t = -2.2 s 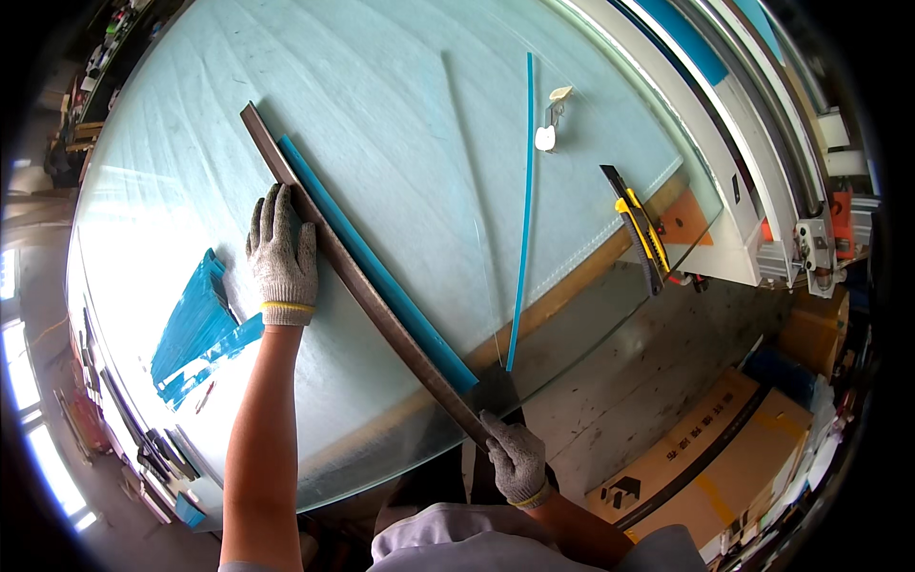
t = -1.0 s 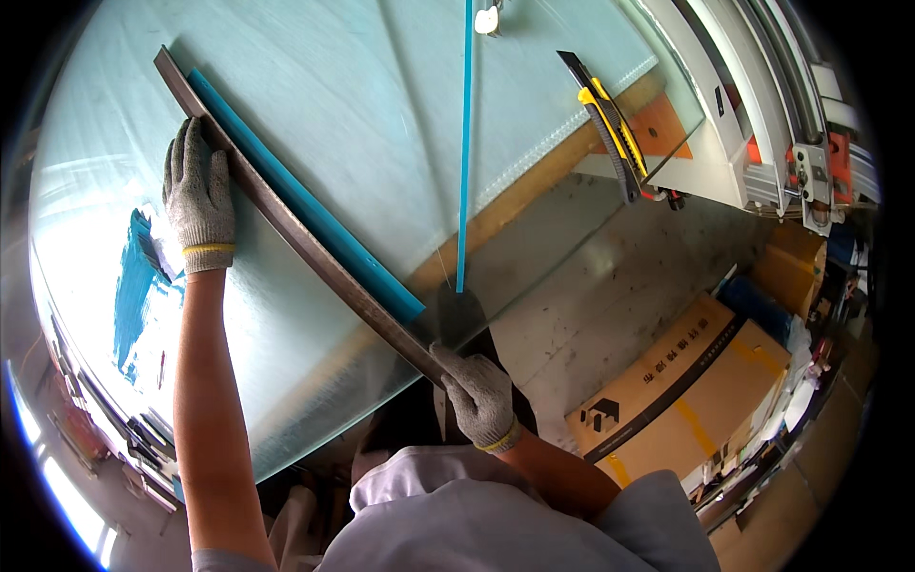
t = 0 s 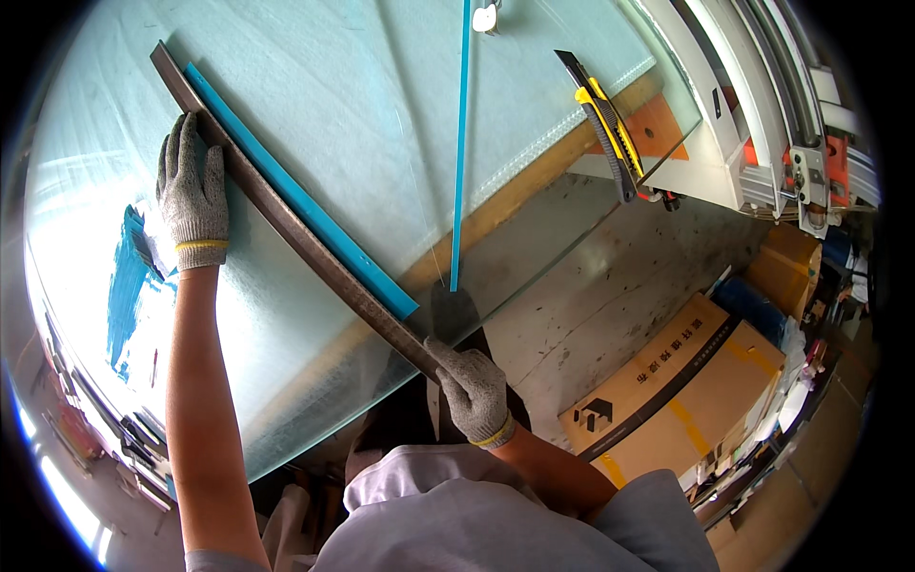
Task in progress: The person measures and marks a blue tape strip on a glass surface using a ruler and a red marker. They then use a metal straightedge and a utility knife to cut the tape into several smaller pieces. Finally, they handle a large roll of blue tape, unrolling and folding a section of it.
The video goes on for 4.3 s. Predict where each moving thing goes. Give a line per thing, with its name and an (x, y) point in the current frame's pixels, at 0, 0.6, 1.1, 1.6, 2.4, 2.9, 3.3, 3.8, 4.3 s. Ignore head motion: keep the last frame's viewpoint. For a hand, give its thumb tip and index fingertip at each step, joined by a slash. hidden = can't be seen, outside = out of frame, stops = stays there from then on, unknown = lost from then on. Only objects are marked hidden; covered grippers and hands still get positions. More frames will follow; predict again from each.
dark metal straightedge: (286, 226) (282, 220) (272, 209) (277, 208) (290, 204) (291, 192) (292, 182) (292, 186) (295, 193)
yellow and black utility knife: (603, 126) (603, 126) (603, 126) (603, 126) (603, 126) (596, 101) (221, 44) (205, 86) (258, 150)
right hand: (438, 371)/(431, 339) (441, 365)/(432, 339) (442, 367)/(430, 340) (444, 363)/(433, 337) (509, 305)/(507, 277) (577, 132)/(604, 129) (253, 52)/(235, 22) (230, 96)/(215, 65) (293, 171)/(265, 123)

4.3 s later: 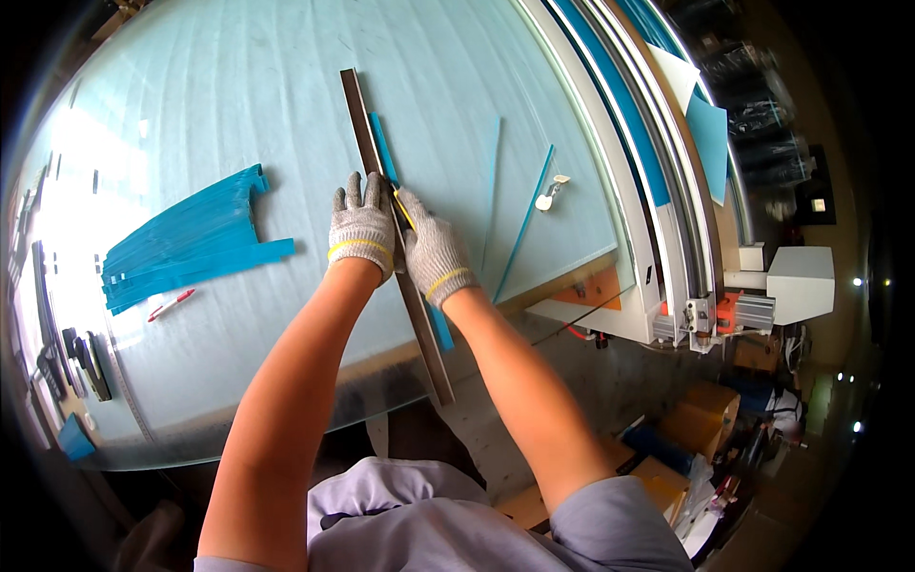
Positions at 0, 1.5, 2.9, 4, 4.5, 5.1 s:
yellow and black utility knife: (403, 209) (390, 101) (451, 371) (378, 128) (404, 224) (450, 372)
left hand: (377, 251)/(382, 183) (403, 265)/(385, 186) unknown
right hand: (409, 233)/(405, 193) (398, 120)/(396, 95) (458, 401)/(457, 359) (386, 143)/(381, 120) (416, 248)/(409, 210) (454, 398)/(456, 357)

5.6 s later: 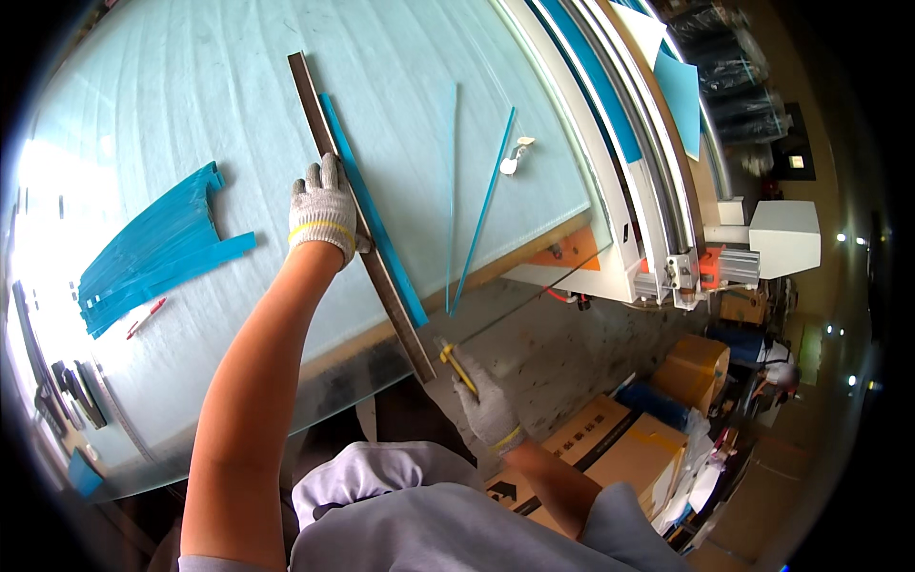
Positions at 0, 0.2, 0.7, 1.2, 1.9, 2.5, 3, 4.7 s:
dark metal straightedge: (356, 225) (357, 225) (354, 226) (356, 225) (381, 207) (352, 144) (139, 372) (82, 349)
yellow and black utility knife: (459, 369) (444, 305) (456, 298) (425, 290) (223, 419) (95, 404) (96, 434) (96, 434)
blue strip: hidden hidden hidden hidden hidden (281, 261) (281, 261) (368, 277)
red and white pen: (146, 317) (146, 317) (146, 317) (146, 317) (146, 317) (146, 317) (146, 317) (133, 355)
left hand: (363, 251)/(336, 164) (362, 250)/(335, 164) (360, 253)/(337, 165) (419, 307)/(410, 287) (219, 418)/(225, 407) (102, 400)/(97, 397) (110, 437)/(73, 430) (140, 372)/(135, 366)
right hand: (460, 382)/(461, 344) (442, 331)/(451, 297) (454, 326)/(461, 293) (441, 327)/(444, 290) (444, 326)/(436, 346) (411, 288)/(420, 292) (255, 442)/(240, 433) (377, 394)/(383, 396)

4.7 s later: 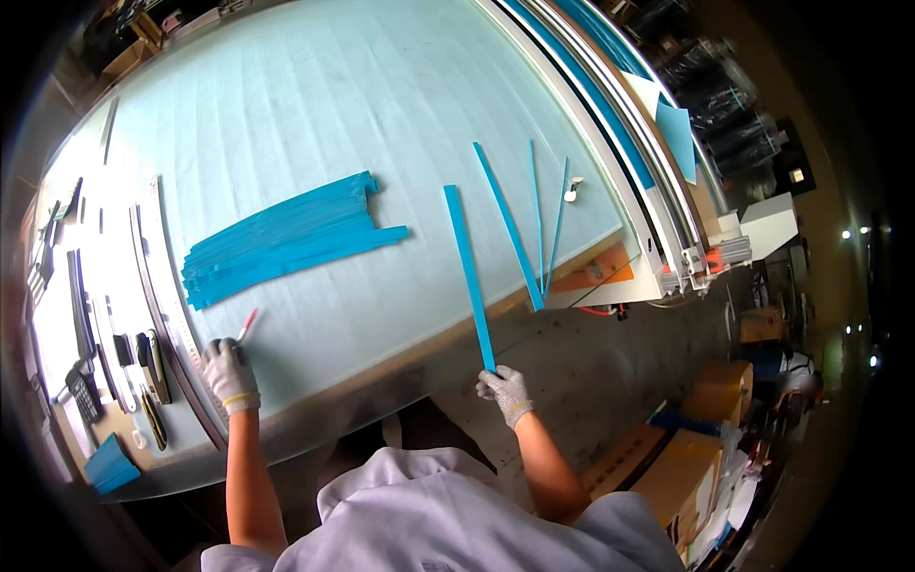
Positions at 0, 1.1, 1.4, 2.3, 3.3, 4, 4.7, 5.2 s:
blue strip with white backing: (512, 225) (512, 225) (512, 225) (497, 267) (336, 309) (357, 334) stops
blue strip: (472, 279) (305, 267) (307, 264) hidden hidden hidden hidden hidden
small white and metal clip tool: (573, 190) (573, 190) (573, 190) (573, 190) (573, 190) (571, 189) (461, 340) (436, 381)
red and white pen: (247, 327) (219, 347) (213, 352) stops
left hand: (240, 353)/(235, 346) (245, 291)/(253, 288) (261, 289)/(252, 260) (355, 361)/(349, 333) (331, 289)/(341, 261) (409, 354)/(403, 315) (459, 363)/(453, 348) (436, 396)/(432, 381)
right hand: (481, 373)/(483, 377) (382, 248)/(395, 236) (388, 254)/(401, 220) (498, 340)/(511, 324) (394, 405)/(392, 406) (559, 198)/(567, 205) (453, 366)/(458, 359) (428, 393)/(430, 366)

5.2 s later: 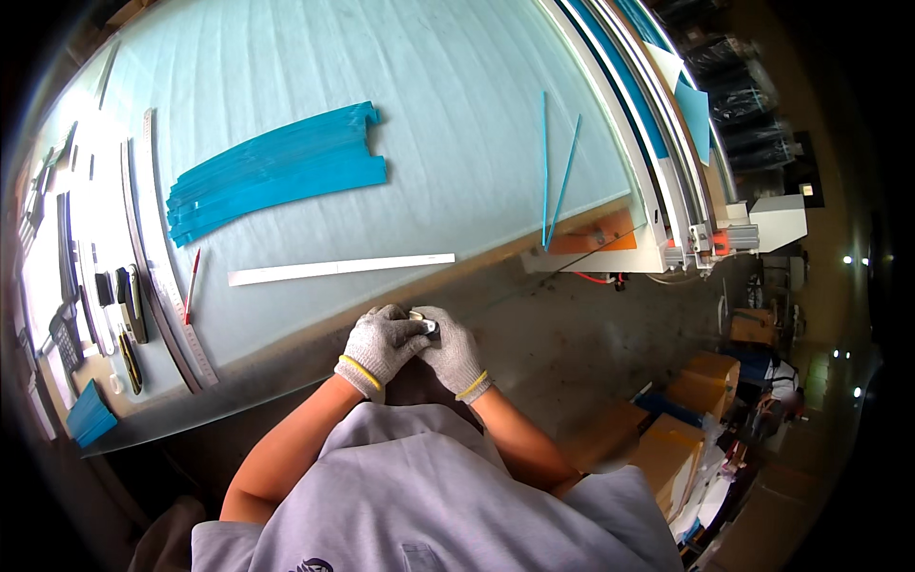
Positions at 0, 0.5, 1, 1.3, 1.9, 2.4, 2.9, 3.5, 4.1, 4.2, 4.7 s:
small white and metal clip tool: (423, 325) (441, 257) (430, 258) (435, 255) (442, 278) (348, 312) (307, 344) (266, 280) (257, 276) (257, 276) (289, 282)
left hand: (421, 343)/(419, 326) (397, 311)/(391, 259) (397, 312)/(391, 262) (396, 309)/(394, 261) (389, 295)/(383, 267) (339, 317)/(357, 308) (317, 323)/(322, 321) (266, 308)/(263, 303) (270, 308)/(265, 299) (269, 309)/(265, 299) (257, 307)/(252, 302)
right hand: (413, 339)/(418, 310) (437, 269)/(440, 245) (438, 267)/(431, 250) (439, 264)/(437, 248) (428, 294)/(438, 271) (360, 326)/(352, 290) (327, 352)/(311, 315) (284, 284)/(280, 261) (288, 278)/(279, 261) (290, 277)/(280, 262) (313, 283)/(313, 269)

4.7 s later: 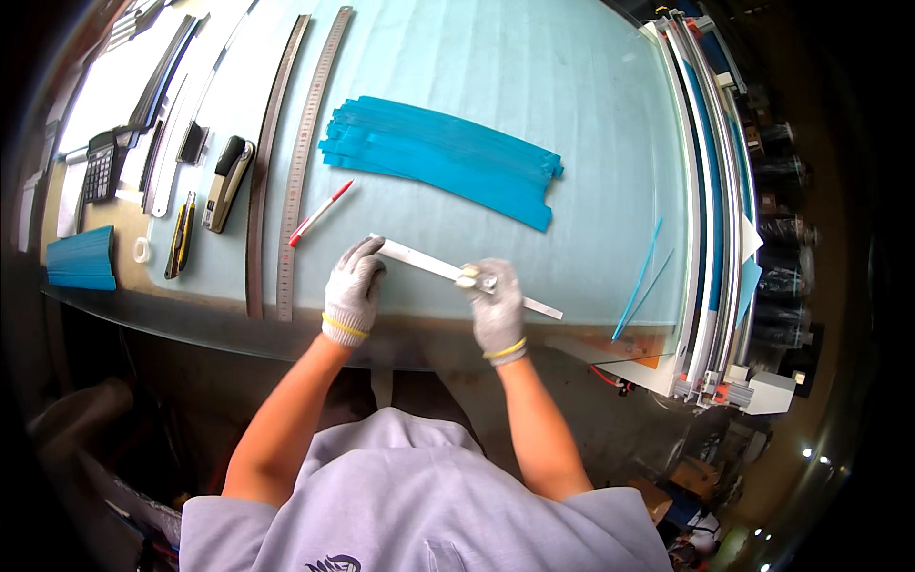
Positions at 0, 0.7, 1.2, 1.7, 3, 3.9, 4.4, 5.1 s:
blue strip with white backing: (460, 275) (481, 263) stops
thin blue offcut strips: (642, 285) (642, 285) (642, 285) (642, 285) (642, 285) (631, 296) (494, 352) outside
small white and metal clip tool: (478, 280) (415, 358) (400, 453) (369, 481) (129, 203) hidden hidden hidden
left hand: (381, 271)/(380, 264) (387, 355)/(393, 343) (360, 474)/(357, 468) (340, 571)/(349, 562) (121, 193)/(124, 201) (483, 308)/(503, 276) (480, 391)/(484, 381) (340, 559)/(347, 556)
right hand: (463, 283)/(472, 272) (417, 378)/(408, 347) (405, 467)/(382, 444) (375, 492)/(353, 472) (529, 323)/(537, 318) (593, 349)/(598, 355) (477, 411)/(472, 404) (394, 501)/(391, 490)

